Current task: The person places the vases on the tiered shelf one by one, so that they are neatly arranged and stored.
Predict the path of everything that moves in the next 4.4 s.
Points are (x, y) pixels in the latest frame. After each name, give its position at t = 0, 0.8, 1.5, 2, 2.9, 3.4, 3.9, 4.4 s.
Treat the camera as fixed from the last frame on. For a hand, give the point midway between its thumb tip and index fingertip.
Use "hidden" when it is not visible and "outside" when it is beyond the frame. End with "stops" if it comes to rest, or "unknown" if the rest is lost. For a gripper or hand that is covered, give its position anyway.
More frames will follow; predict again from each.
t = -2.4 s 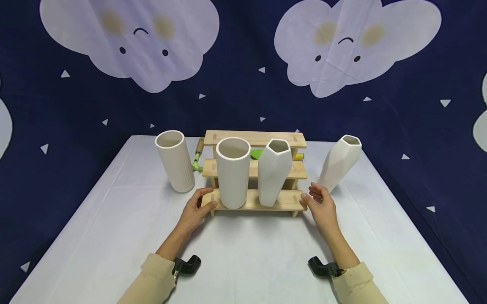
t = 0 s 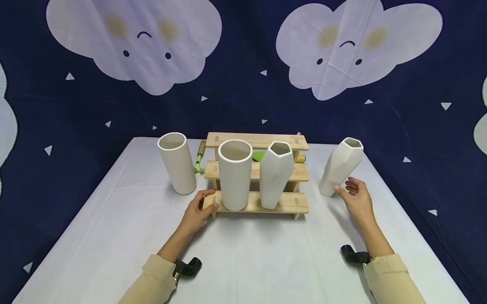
white faceted vase: (342, 166) (342, 165) (341, 164) (342, 165) (345, 163) (347, 154) (348, 143) (340, 126)
right hand: (345, 182) (342, 175) (339, 171) (340, 171) (343, 169) (344, 160) (343, 149) (334, 134)

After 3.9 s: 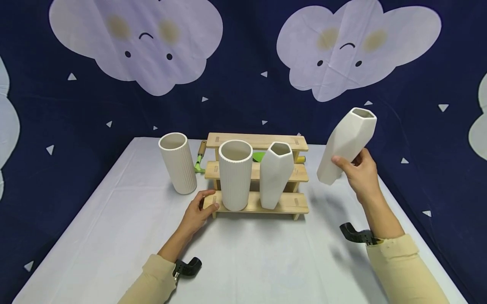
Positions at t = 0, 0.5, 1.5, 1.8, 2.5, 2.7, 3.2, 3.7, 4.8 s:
white faceted vase: (347, 144) (340, 127) (309, 107) (301, 105) (287, 103) (284, 103) stops
right hand: (342, 150) (333, 135) (304, 115) (297, 113) (285, 112) (282, 111) (279, 110) (279, 111) (298, 118)

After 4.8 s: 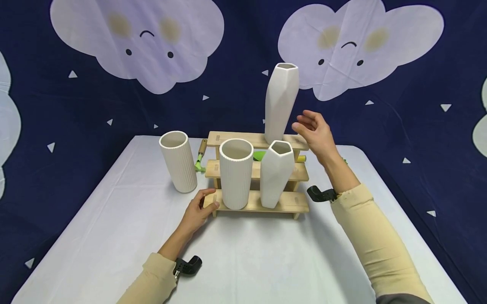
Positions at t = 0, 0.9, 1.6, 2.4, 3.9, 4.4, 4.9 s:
left hand: (217, 197) (217, 197) (217, 197) (217, 197) (217, 197) (215, 195) (198, 192)
right hand: (299, 117) (314, 156) (306, 185) (302, 196) (299, 200) stops

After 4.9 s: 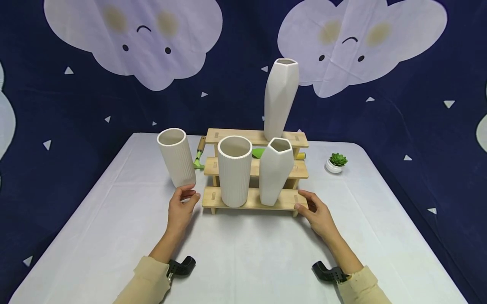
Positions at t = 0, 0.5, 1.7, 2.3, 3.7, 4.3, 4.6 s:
white ribbed cylindrical vase: (177, 159) (177, 159) (177, 159) (177, 159) (174, 159) (170, 146) (170, 134)
left hand: (196, 190) (179, 185) (176, 168) (179, 166) (178, 164) (174, 151) (175, 141)

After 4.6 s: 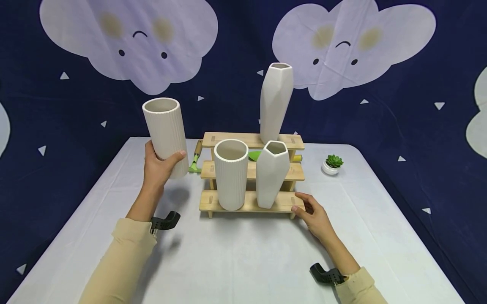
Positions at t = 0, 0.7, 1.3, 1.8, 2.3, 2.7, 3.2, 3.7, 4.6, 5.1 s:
white ribbed cylindrical vase: (167, 138) (182, 114) (203, 106) (217, 103) (229, 101) (232, 103) stops
left hand: (172, 144) (189, 122) (207, 115) (220, 113) (231, 110) (235, 113) (236, 112) (235, 113) (219, 119) (207, 132)

